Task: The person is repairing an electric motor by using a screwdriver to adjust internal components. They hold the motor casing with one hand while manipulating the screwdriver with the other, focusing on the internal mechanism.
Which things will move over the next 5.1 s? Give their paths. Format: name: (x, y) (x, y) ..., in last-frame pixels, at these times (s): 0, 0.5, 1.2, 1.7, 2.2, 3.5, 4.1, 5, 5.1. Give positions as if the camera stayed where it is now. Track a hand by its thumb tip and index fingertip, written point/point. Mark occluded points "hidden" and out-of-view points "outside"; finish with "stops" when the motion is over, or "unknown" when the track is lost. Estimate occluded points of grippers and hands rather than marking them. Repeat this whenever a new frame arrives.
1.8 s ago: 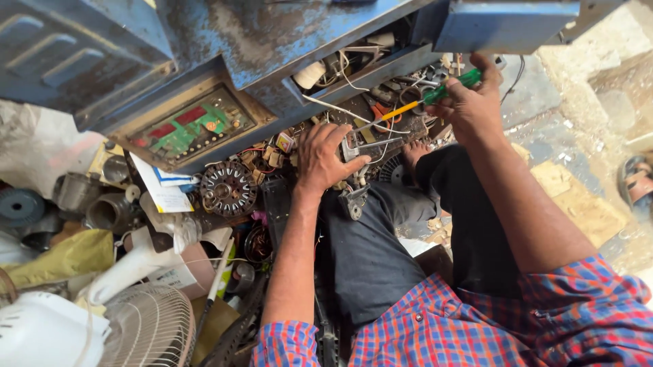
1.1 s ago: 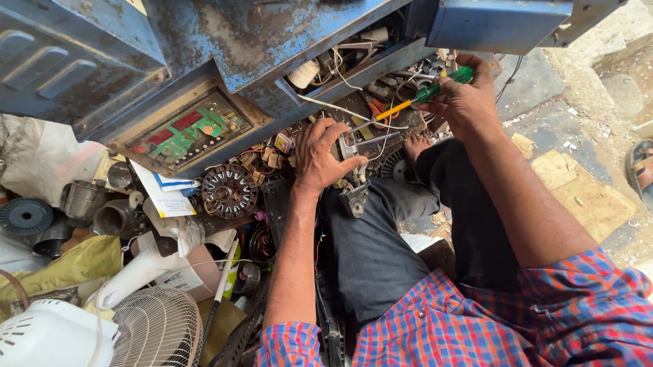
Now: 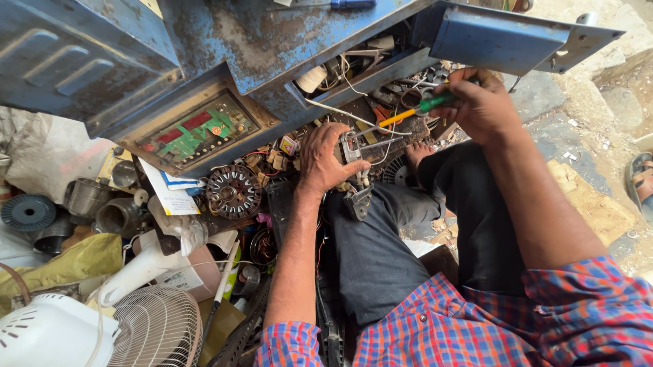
right hand: (455, 75)/(457, 73) (455, 74)/(452, 87) (449, 88)/(448, 93) (445, 85)/(447, 90) (447, 87)/(448, 97) (453, 87)/(453, 90) (452, 87)/(451, 93) (455, 86)/(455, 95) (458, 91)/(459, 92)

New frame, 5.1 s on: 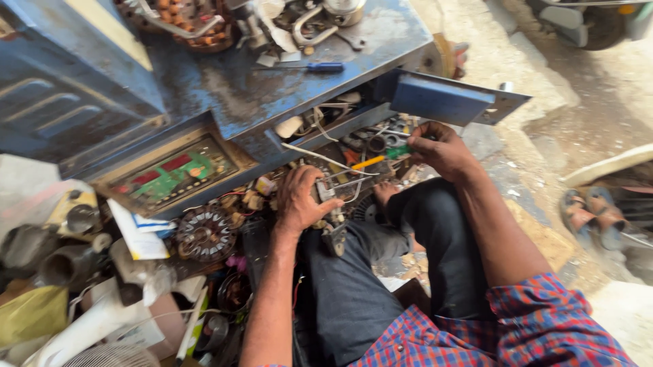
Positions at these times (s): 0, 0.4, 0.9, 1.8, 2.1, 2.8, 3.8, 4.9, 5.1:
left hand: (342, 203)/(321, 174) (340, 201)/(321, 172) (337, 203)/(321, 170) (326, 176)/(335, 167) (331, 180)/(331, 176) (332, 175)/(332, 174) (332, 192)/(321, 174) stops

